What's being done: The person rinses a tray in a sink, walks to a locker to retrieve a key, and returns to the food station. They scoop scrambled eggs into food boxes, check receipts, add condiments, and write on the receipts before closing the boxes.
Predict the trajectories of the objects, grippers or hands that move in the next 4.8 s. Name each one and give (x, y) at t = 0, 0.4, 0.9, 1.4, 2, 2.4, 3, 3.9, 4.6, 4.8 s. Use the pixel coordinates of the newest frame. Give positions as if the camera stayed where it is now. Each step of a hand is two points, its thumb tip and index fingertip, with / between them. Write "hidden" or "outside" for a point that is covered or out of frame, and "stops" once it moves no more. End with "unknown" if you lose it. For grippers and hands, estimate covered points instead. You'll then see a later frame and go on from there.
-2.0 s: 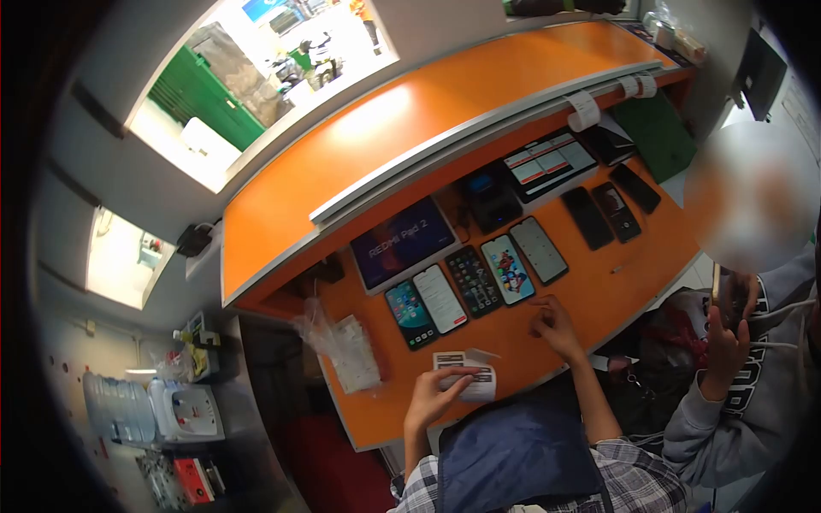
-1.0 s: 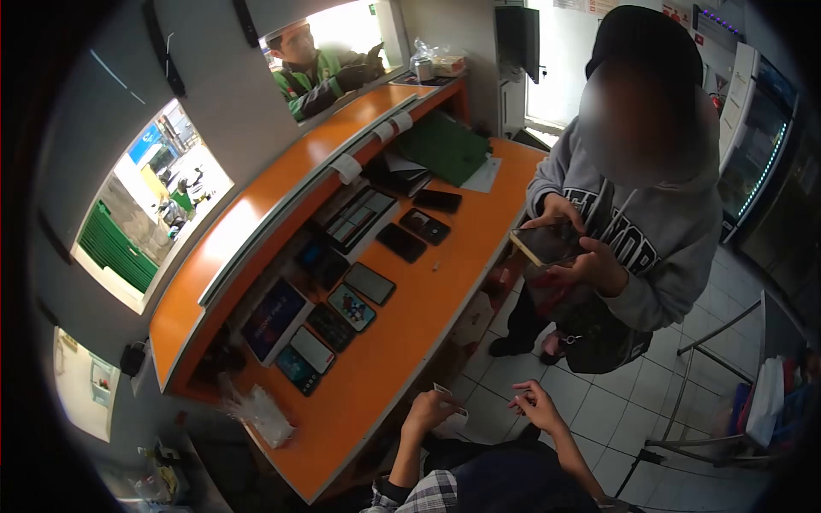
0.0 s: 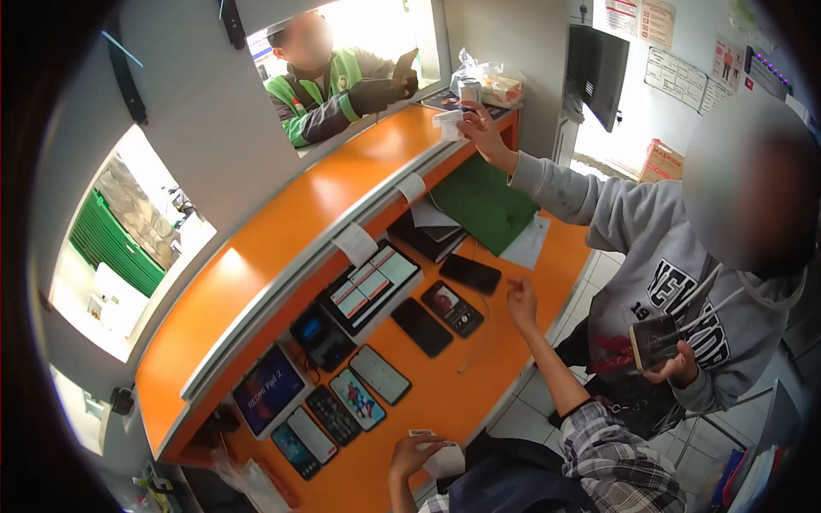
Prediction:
long white printed receipt: (439, 454) (421, 445) hidden hidden (427, 452) (428, 454) (429, 456) (446, 452) hidden hidden
green folder: (485, 203) (485, 203) (491, 209) (488, 211) (490, 196) (492, 195) (495, 183) (507, 199) stops
left hand: (442, 441)/(441, 434) (421, 426)/(421, 426) (415, 399)/(415, 401) (420, 412)/(419, 413) (421, 427)/(420, 428) (421, 434)/(419, 432) (424, 434)/(424, 430) (449, 444)/(450, 443) (432, 389)/(402, 374) (393, 340)/(368, 330)
right hand: (506, 286)/(509, 274) (471, 233)/(479, 211) (506, 206)/(530, 192) (521, 203)/(531, 189) (475, 236)/(480, 217) (491, 226)/(485, 204) (499, 202)/(489, 186) (432, 247)/(434, 219) (432, 208)/(432, 200) (439, 203)/(439, 196)

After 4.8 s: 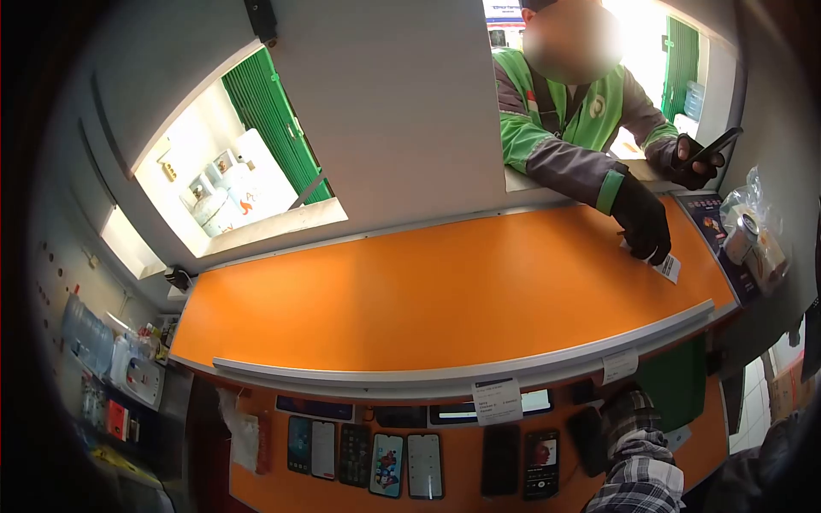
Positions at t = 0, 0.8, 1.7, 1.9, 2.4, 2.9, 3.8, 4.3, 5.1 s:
long white printed receipt: hidden hidden hidden hidden (290, 482) (267, 491) (254, 480) (261, 474) (344, 508)
black pen: hidden hidden hidden hidden (414, 491) (301, 499) (314, 511) (330, 508) (548, 446)
left hand: (456, 500)/(443, 472) (373, 439)/(367, 415) (239, 355)/(238, 347) (242, 375)/(243, 366) (288, 484)/(294, 473) (265, 488)/(252, 460) (239, 476)/(195, 420) (259, 479)/(241, 447) (344, 512)/(347, 499)
right hand: (609, 339)/(615, 331) (602, 334)/(608, 328) (471, 503)/(483, 499) (489, 502)/(501, 494) (431, 477)/(426, 466) (285, 499)/(295, 479) outside/(295, 486) (313, 510)/(319, 494) (535, 425)/(563, 409)

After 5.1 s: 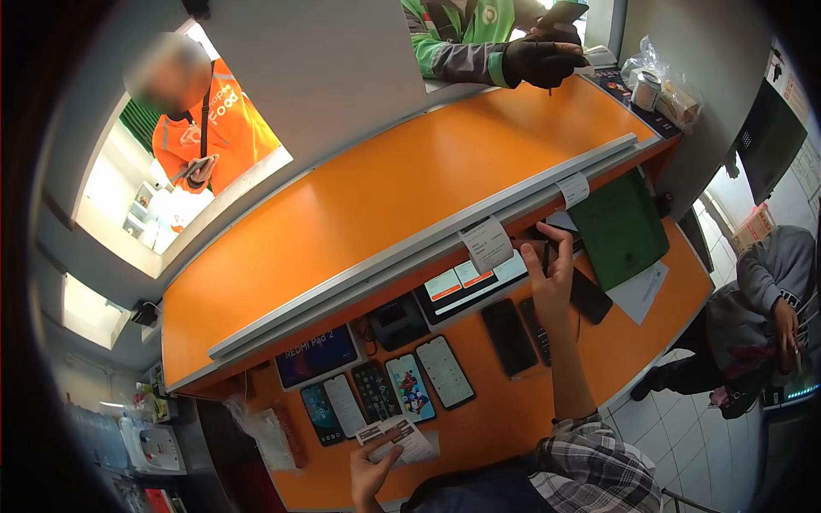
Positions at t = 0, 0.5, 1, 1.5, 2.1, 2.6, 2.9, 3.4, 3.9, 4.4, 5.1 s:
long white printed receipt: (398, 440) (404, 420) (368, 370) (517, 434) (220, 397) (214, 336) (191, 336) (218, 475) (223, 468) (562, 504) hidden
curled white printed receipt: (486, 244) (473, 297) (391, 400) (539, 444) (229, 348) (234, 286) (220, 272) (223, 258) (220, 264) (220, 264) hidden
black pen: (546, 258) (535, 292) (422, 383) outside (273, 328) (247, 247) (250, 251) (251, 237) (255, 248) outside hidden
left hand: (400, 444)/(396, 430) (393, 410)/(400, 405) (344, 368)/(383, 368) (554, 445)/(557, 421) (182, 366)/(188, 356) (210, 299)/(202, 303) (176, 308)/(175, 315) (196, 482)/(195, 465) (212, 479)/(204, 455) outside unknown
right hand: (527, 241)/(542, 222) (489, 299)/(502, 261) (385, 403)/(377, 363) unknown

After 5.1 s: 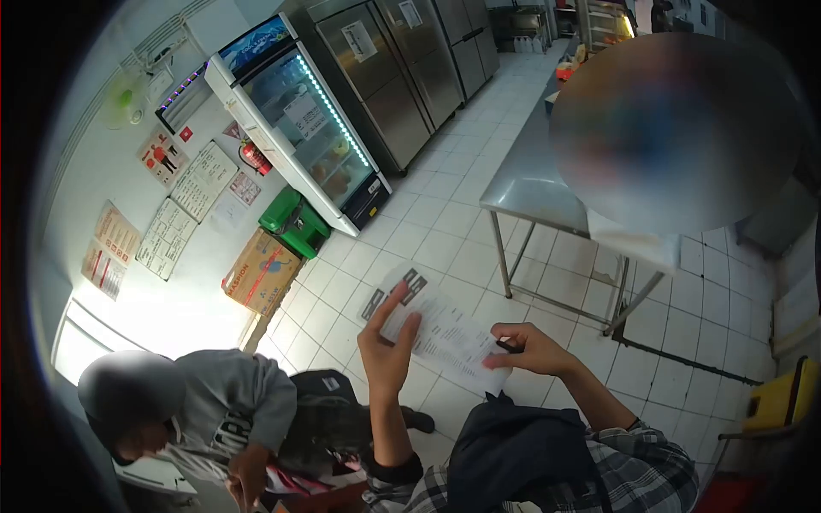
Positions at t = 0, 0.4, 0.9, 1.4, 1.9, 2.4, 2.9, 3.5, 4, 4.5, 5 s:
long white printed receipt: (434, 333) (435, 175) (435, 121) (526, 141) (551, 137) (557, 134) stops
white printed receipt with QR code: (449, 328) (446, 171) (441, 120) (533, 139) (558, 140) (559, 143) (559, 143) (559, 143) (559, 143) (565, 137) (570, 122)
black pen: (508, 346) (490, 197) (463, 137) (516, 155) (553, 145) (556, 132) (550, 138) (549, 141) (545, 139) (551, 143) (553, 139)
left hand: (416, 313)/(403, 285) (426, 148)/(424, 133) (438, 110)/(435, 96) (536, 137)/(551, 126) (560, 138)/(574, 138) (553, 137)/(571, 134) (550, 135)/(571, 134) (549, 134)/(571, 133) (548, 134)/(571, 134) (539, 134)/(574, 130) (540, 134)/(573, 129)
right hand: (487, 361)/(490, 351) (473, 188)/(471, 199) (454, 130)/(451, 139) (514, 149)/(516, 153) (551, 144)/(562, 142) (560, 132)/(568, 134) (556, 137)/(560, 137) (554, 142)/(563, 143) (552, 140)/(558, 140) (561, 141)/(567, 145) (560, 137)/(565, 136)

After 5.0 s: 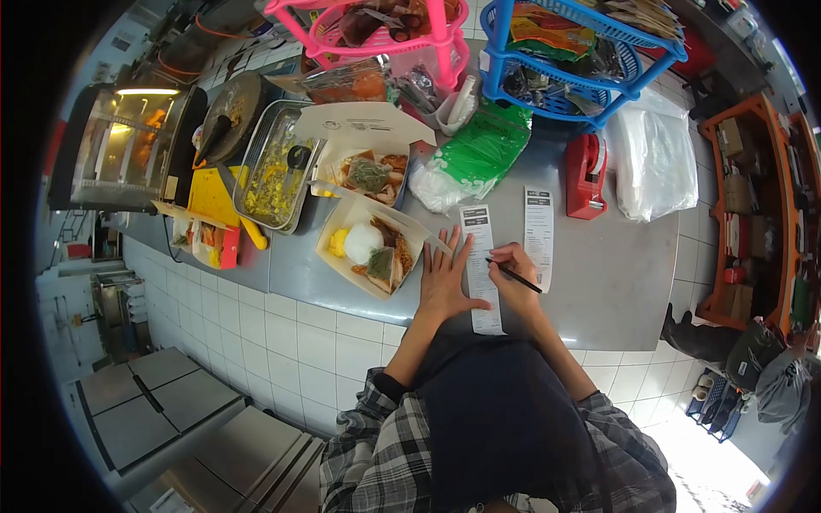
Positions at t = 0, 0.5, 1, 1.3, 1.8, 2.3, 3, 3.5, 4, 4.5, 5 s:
long white printed receipt: (481, 269) (481, 269) (481, 269) (481, 269) (481, 269) (481, 269) (481, 269) (481, 269) (481, 269) (481, 269) (494, 258)
black pen: (514, 276) (516, 279) (518, 289) (521, 299) (544, 300) (540, 272) (510, 309) (512, 307) (512, 320) (542, 317) (494, 315)
left hand: (489, 306)/(469, 231) (487, 305)/(468, 230) (488, 305)/(467, 231) (486, 301)/(464, 231) (487, 284)/(466, 227) (477, 306)/(469, 240) (464, 314)/(472, 235) (463, 313)/(473, 235) (465, 313)/(474, 235) (464, 312)/(469, 235) (470, 332)/(471, 275)
right hand: (492, 261)/(495, 250) (493, 265)/(496, 256) (496, 275)/(499, 265) (499, 283)/(501, 271) (518, 279)/(519, 269) (540, 248)/(532, 239) (494, 292)/(499, 285) (497, 288)/(499, 282) (496, 303)/(500, 296) (541, 294)/(544, 290) (491, 300)/(494, 282)

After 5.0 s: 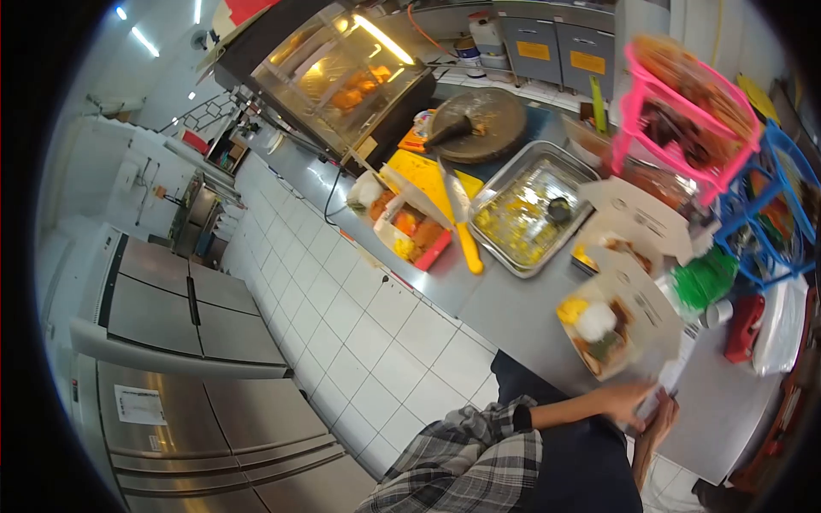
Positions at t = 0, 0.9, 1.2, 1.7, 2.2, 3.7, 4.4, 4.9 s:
black pen: (650, 416) (659, 408) (657, 410) (650, 404) (644, 402) (661, 407) (672, 406) (674, 406)
small clear packet of green sauce: (357, 206) (357, 206) (357, 206) (374, 225) (355, 222) (455, 258) hidden hidden
left hand: (635, 424)/(654, 377) (351, 227)/(355, 231) (350, 203)/(340, 197) (366, 204)/(367, 206) (348, 201)/(350, 203) (436, 218)/(452, 232) (758, 278)/(752, 260) (646, 394)/(638, 386)
right hand: (655, 403)/(662, 389) (659, 397)/(668, 392) (658, 399)/(669, 394) (654, 394)/(663, 389) (650, 392)/(662, 386) (657, 395)/(675, 390) stops

